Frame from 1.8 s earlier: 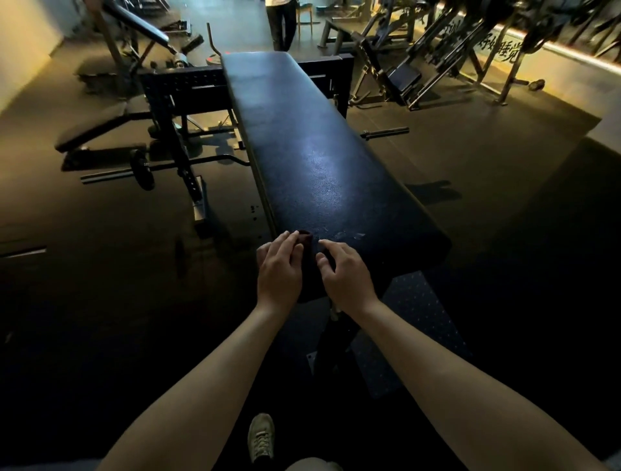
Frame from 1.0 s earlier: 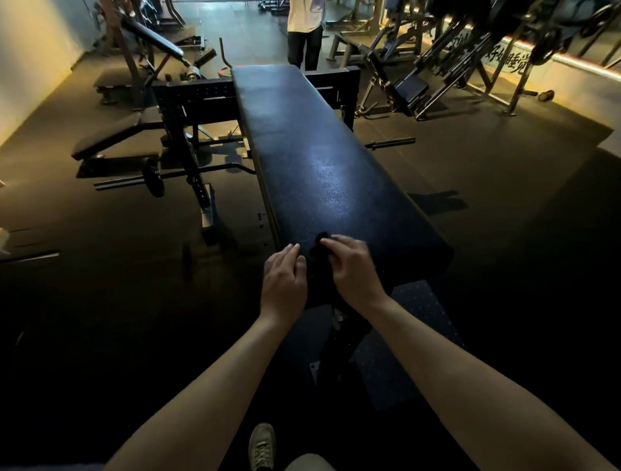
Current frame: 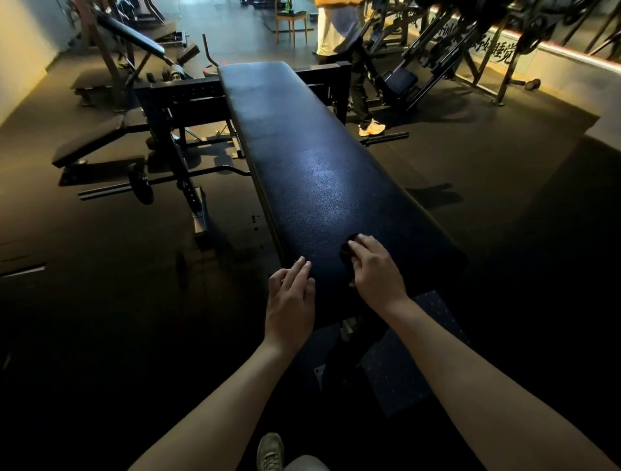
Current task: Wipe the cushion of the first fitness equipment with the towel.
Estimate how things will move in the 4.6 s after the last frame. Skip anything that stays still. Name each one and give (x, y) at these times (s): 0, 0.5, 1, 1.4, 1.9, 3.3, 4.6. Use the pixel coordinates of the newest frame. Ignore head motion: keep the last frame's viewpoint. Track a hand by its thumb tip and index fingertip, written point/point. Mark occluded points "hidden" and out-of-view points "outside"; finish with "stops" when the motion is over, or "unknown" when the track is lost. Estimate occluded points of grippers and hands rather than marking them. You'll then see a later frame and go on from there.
dark reddish-brown towel: (348, 253) (300, 255) (301, 257) (312, 257) (356, 254) (345, 255) (312, 254)
left hand: (310, 279)/(305, 262) (285, 281)/(284, 267) (293, 281)/(292, 264) (295, 281)/(295, 265) (331, 288)/(327, 271) (338, 266)/(334, 254) (294, 275)/(298, 258)
right hand: (356, 258)/(351, 245) (303, 258)/(298, 244) (300, 268)/(297, 250) (320, 261)/(314, 245) (365, 266)/(361, 251) (357, 266)/(346, 254) (323, 263)/(322, 245)

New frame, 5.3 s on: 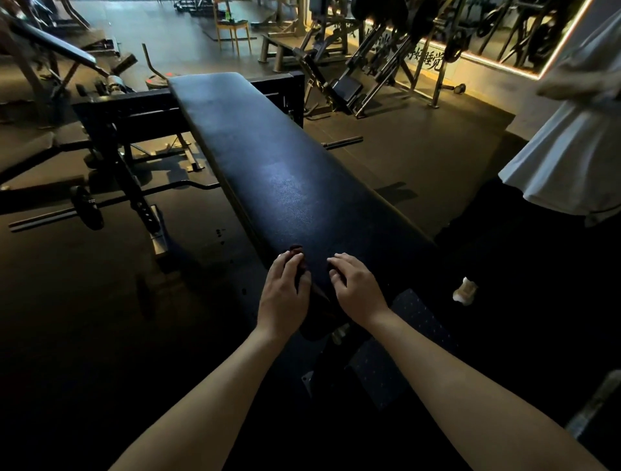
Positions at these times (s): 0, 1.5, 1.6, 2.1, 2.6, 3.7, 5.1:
dark reddish-brown towel: (299, 259) (330, 256) (344, 250) (353, 270) (342, 265) (344, 258) (355, 255)
left hand: (305, 271)/(301, 255) (339, 262)/(320, 253) (356, 263)/(341, 252) (343, 270)/(335, 263) (338, 273)/(327, 265) (345, 280)/(332, 270) (358, 271)/(344, 262)
right hand: (333, 274)/(330, 262) (369, 267)/(360, 254) (373, 266)/(363, 252) (354, 290)/(343, 264) (349, 270)/(337, 258) (355, 270)/(342, 259) (360, 269)/(350, 257)

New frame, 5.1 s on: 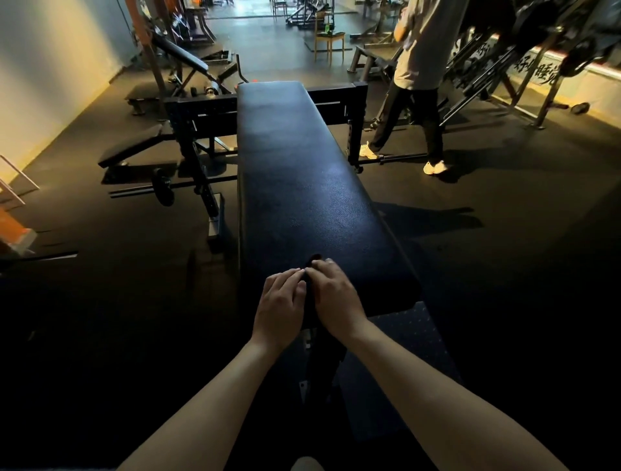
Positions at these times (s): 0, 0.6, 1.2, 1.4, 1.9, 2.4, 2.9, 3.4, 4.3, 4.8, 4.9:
dark reddish-brown towel: (312, 266) (256, 274) (244, 275) (265, 263) (241, 281) (267, 273) (287, 274) (331, 267) (361, 270) (346, 263) (349, 260)
left hand: (300, 282)/(299, 270) (246, 292)/(243, 272) (234, 291)/(237, 274) (235, 291)/(238, 274) (252, 288)/(244, 263) (272, 279)/(267, 258) (288, 278)/(285, 261) (329, 266)/(325, 252) (352, 273)/(349, 257) (336, 263)/(338, 256) (329, 265)/(331, 256)
right hand: (312, 281)/(308, 267) (255, 292)/(251, 277) (247, 287)/(241, 275) (261, 265)/(266, 251) (246, 268)/(241, 261) (285, 271)/(286, 265) (313, 279)/(315, 268) (345, 275)/(342, 261) (363, 275)/(357, 256) (352, 267)/(350, 249) (351, 262)/(353, 244)

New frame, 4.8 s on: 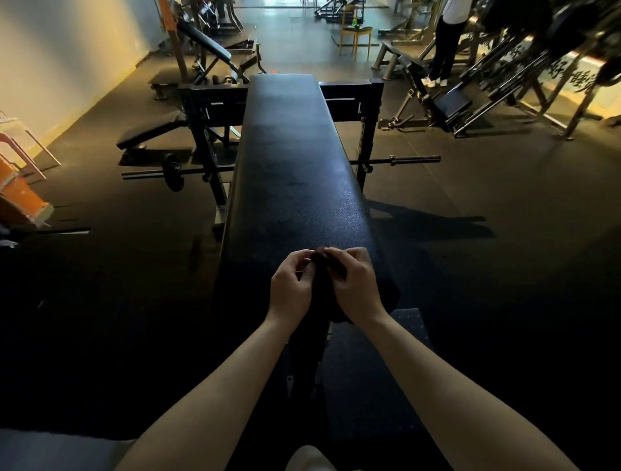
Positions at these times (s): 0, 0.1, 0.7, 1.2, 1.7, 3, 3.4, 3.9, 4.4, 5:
dark reddish-brown towel: (321, 262) (327, 260) (280, 253) (227, 269) (215, 285) (309, 270) (366, 268) (372, 263) (390, 247) (381, 249)
left hand: (311, 262)/(315, 255) (304, 263)/(308, 255) (247, 282)/(248, 270) (223, 294)/(223, 273) (205, 298)/(207, 277) (297, 301)/(297, 283) (309, 302)/(309, 286) (335, 295)/(333, 278) (371, 274)/(367, 262) (369, 271)/(366, 262)
right hand: (327, 267)/(327, 249) (328, 262)/(333, 244) (280, 264)/(279, 252) (233, 278)/(225, 269) (218, 297)/(210, 285) (308, 291)/(309, 274) (364, 285)/(364, 272) (371, 278)/(370, 267) (390, 252)/(388, 242) (381, 254)/(374, 244)

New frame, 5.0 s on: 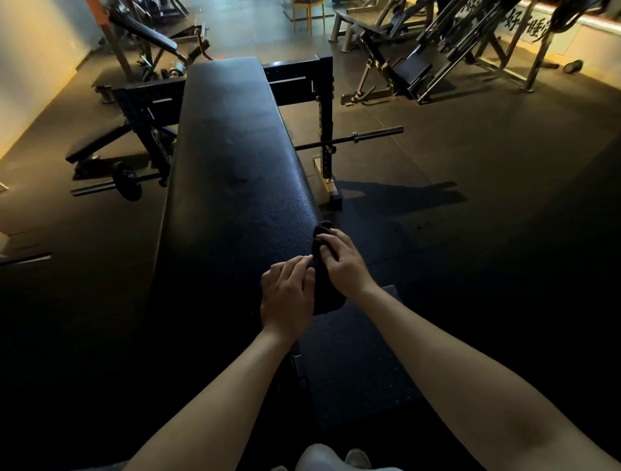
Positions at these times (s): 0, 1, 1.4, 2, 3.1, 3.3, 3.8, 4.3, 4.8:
dark reddish-brown towel: (322, 242) (327, 241) (331, 252) (321, 214) (313, 191) (314, 189) (311, 183) stops
left hand: (309, 269)/(308, 258) (312, 267)/(308, 257) (313, 267)/(310, 256) (316, 227)/(310, 221) (316, 222)/(304, 211) (314, 218)/(302, 207) (309, 208)/(297, 196) (306, 194)/(297, 184) (298, 188)/(296, 178)
right hand: (321, 247)/(315, 238) (325, 247)/(322, 232) (325, 266)/(325, 250) (320, 229)/(314, 217) (313, 199)/(306, 190) (313, 200)/(307, 190) (310, 193)/(304, 182) stops

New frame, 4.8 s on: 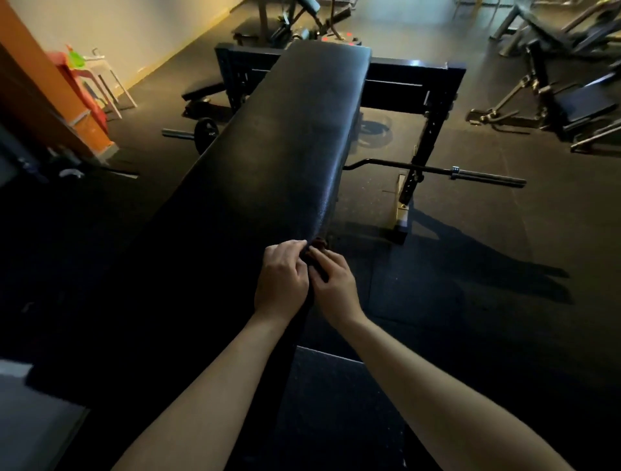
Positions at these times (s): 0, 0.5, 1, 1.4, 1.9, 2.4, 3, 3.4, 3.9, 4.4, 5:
dark reddish-brown towel: (316, 253) (302, 287) (277, 336) (274, 378) (262, 298) (258, 407) (233, 424) (211, 437) (212, 435) (273, 350) (288, 342)
left hand: (296, 259)/(302, 244) (291, 324)/(290, 299) (259, 421)/(258, 386) (251, 413)/(249, 379) (244, 383)/(243, 355) (252, 431)/(233, 390) (232, 470)/(217, 428) outside/(191, 445) outside/(193, 446) (255, 449)/(243, 418) (272, 403)/(265, 372)
right hand: (309, 266)/(310, 248) (298, 305)/(291, 286) (283, 363)/(271, 337) (272, 361)/(264, 332) (261, 311)/(255, 283) (265, 403)/(240, 384) (243, 413)/(222, 399) (212, 432)/(194, 407) (194, 433)/(173, 408) (281, 362)/(269, 336) (280, 362)/(279, 331)

